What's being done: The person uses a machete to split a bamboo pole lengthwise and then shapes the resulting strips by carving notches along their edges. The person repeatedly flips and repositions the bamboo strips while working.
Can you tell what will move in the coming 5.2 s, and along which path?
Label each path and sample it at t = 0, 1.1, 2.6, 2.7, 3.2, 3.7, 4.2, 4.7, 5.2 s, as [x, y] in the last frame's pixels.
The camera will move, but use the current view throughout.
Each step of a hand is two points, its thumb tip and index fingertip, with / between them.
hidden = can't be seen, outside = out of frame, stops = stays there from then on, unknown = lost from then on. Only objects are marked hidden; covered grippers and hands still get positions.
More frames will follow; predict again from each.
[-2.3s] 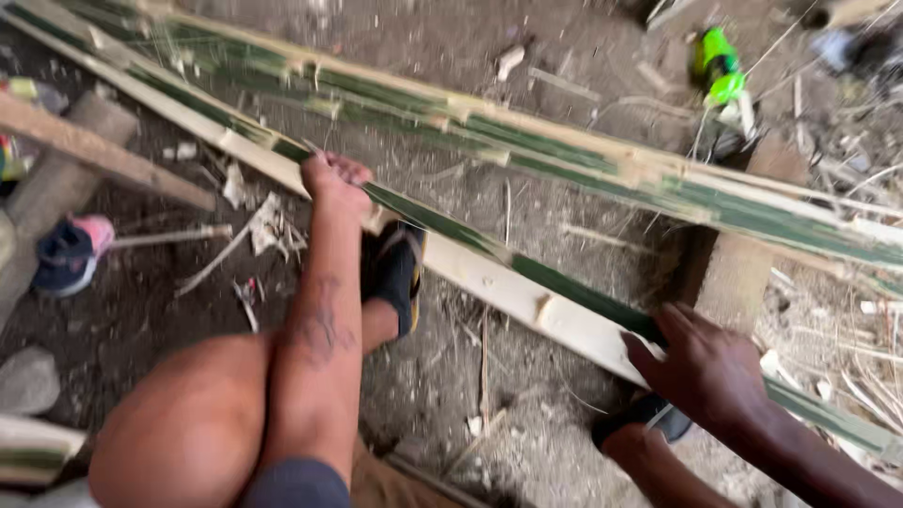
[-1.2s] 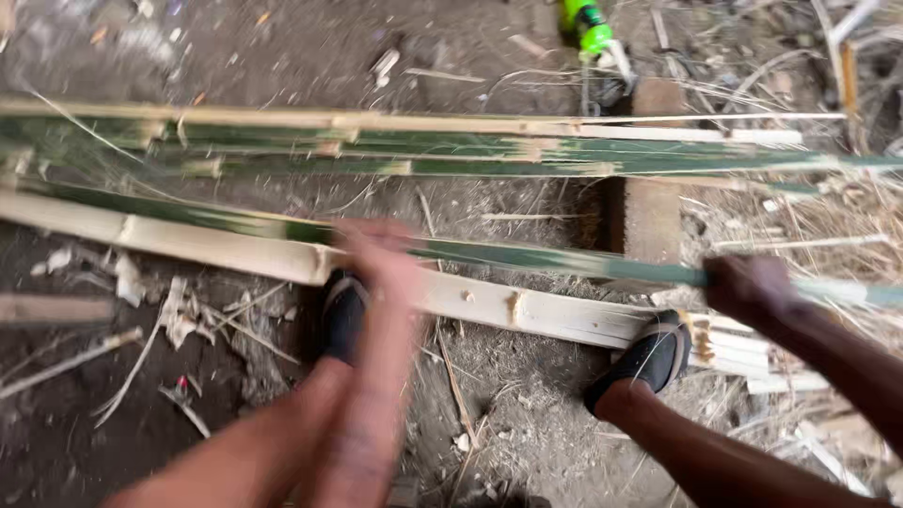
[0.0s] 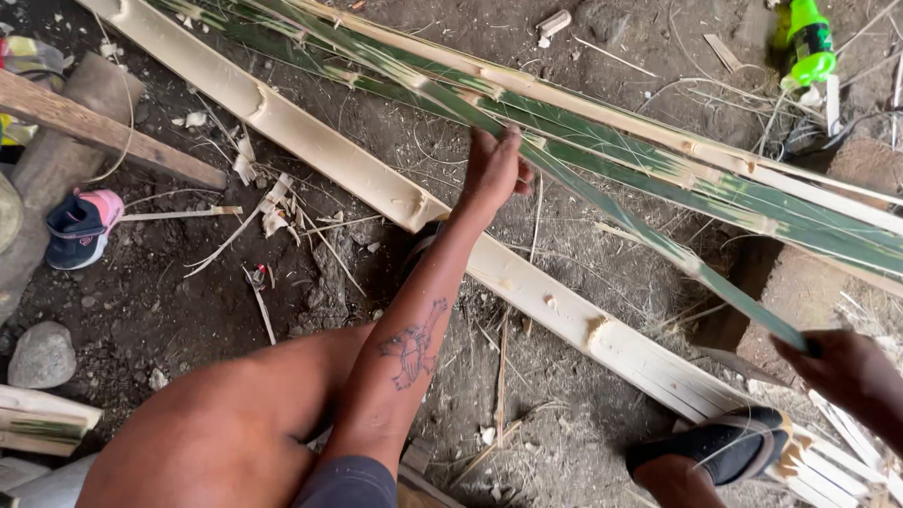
wide split bamboo slat, pale inside and green outside: [420, 209] [429, 220] [470, 291] [474, 290] [445, 269] stops
thin green bamboo strip: [511, 141] [577, 115] hidden hidden hidden hidden hidden hidden hidden
thin green bamboo strip: hidden hidden hidden hidden [635, 287] [508, 264] [481, 175] [462, 210] [485, 264]
left hand: [506, 134]/[500, 137] [516, 276]/[505, 265] [596, 360]/[591, 351] [600, 364]/[590, 355] [666, 297]/[662, 293] [442, 187]/[410, 199] [309, 66]/[336, 74] [424, 197]/[429, 202] [472, 245]/[474, 252]
right hand: [776, 354]/[790, 368] [680, 399]/[692, 349] [789, 457]/[766, 434] [797, 448]/[774, 424] outside [770, 370]/[770, 358] [783, 340]/[782, 322] [511, 284]/[519, 201] [637, 336]/[644, 343]

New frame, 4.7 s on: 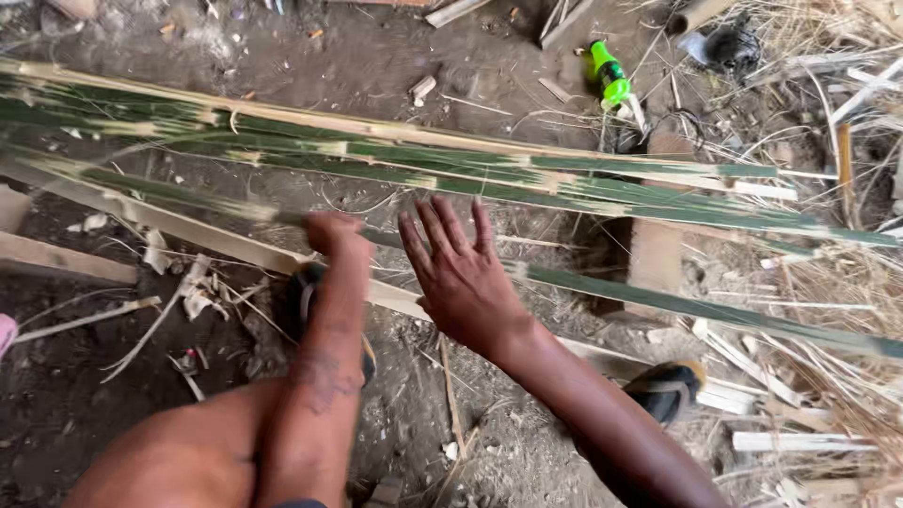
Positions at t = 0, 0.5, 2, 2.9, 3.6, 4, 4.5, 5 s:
wide split bamboo slat, pale inside and green outside: [381, 294] [381, 294] [381, 294] [381, 294] [381, 294] [353, 235] [364, 247] [370, 278]
thin green bamboo strip: [388, 240] [407, 282] [369, 222] [480, 261] [428, 160] [390, 148] hidden hidden
left hand: [351, 236]/[356, 239] [400, 269]/[402, 275] [253, 160]/[273, 161] [381, 220]/[397, 226] [427, 180]/[428, 183] [448, 280]/[450, 247] [456, 284]/[439, 284] [462, 287]/[468, 272]
right hand: [428, 293]/[417, 220] [555, 317]/[564, 323] [529, 287]/[539, 293] [620, 275]/[624, 297] [561, 198]/[575, 213] [477, 204]/[488, 149] [563, 336]/[573, 344] [506, 311]/[517, 282]

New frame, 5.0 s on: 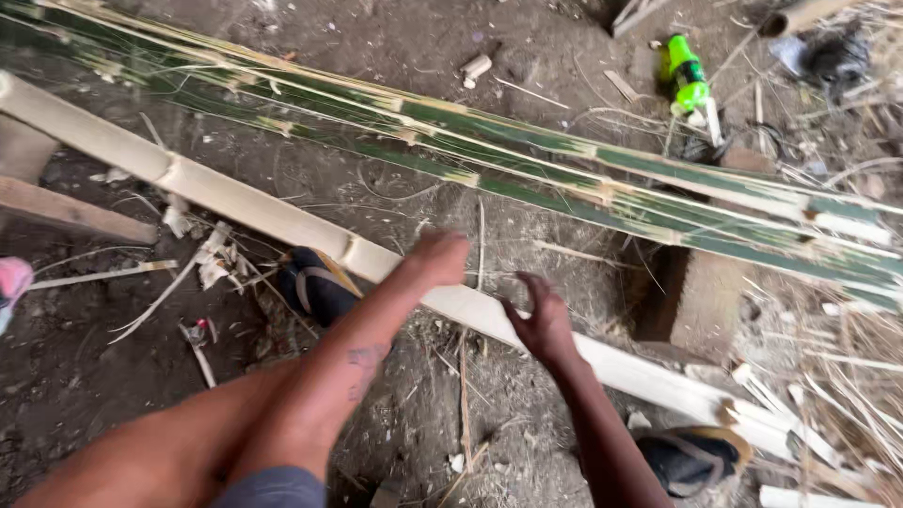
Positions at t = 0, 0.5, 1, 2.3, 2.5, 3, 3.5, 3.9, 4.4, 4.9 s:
wide split bamboo slat, pale inside and green outside: [360, 257] [415, 265] [429, 274] [397, 277] [397, 277] [397, 277] [397, 277] [397, 277] [397, 277] [375, 252]
thin green bamboo strip: hidden hidden hidden [473, 238] [438, 243] [478, 169] [443, 176] [395, 150] [413, 154] [475, 162]
left hand: [455, 275]/[462, 259] [516, 274]/[515, 271] [532, 317]/[523, 293] [453, 226]/[444, 181] [305, 191]/[318, 199] [304, 67]/[314, 94] [361, 108]/[370, 130] [303, 95]/[299, 97] [364, 131]/[362, 142] [485, 304]/[493, 280]
right hand: [499, 305]/[514, 275] [708, 381]/[709, 369] [708, 363]/[692, 336] [620, 282]/[624, 271] [610, 301]/[640, 297] [722, 262]/[731, 273] [671, 308]/[683, 323] [591, 269]/[609, 264] [592, 251]/[618, 250] [635, 275]/[638, 275]

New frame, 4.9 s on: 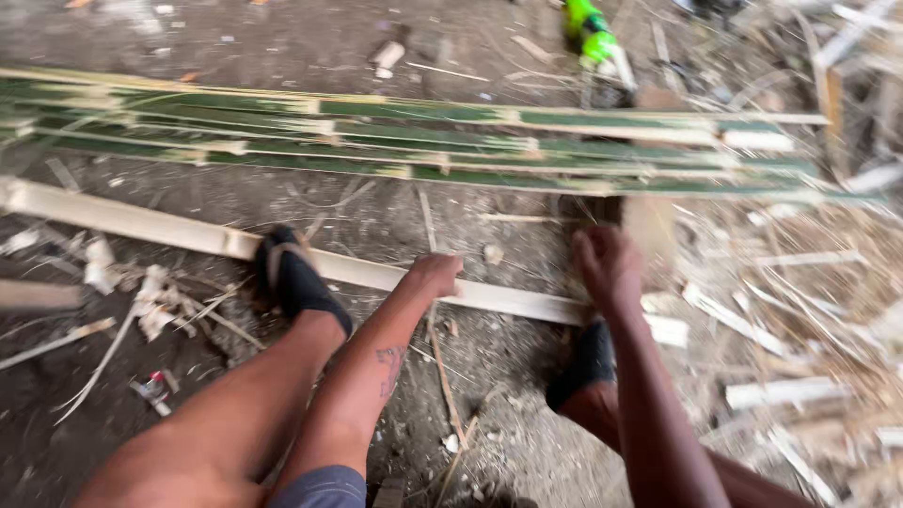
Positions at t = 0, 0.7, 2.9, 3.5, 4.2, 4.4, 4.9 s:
wide split bamboo slat, pale inside and green outside: [339, 268] [440, 290] [325, 238] [480, 294] [545, 328] [577, 351] [583, 309]
left hand: [455, 296]/[459, 272] [599, 345]/[628, 314] [490, 279]/[491, 259] [734, 354]/[715, 323] [748, 365]/[715, 355] [614, 364]/[617, 296] [576, 325]/[580, 306]
right hand: [581, 241]/[585, 240] [699, 349]/[697, 341] unknown

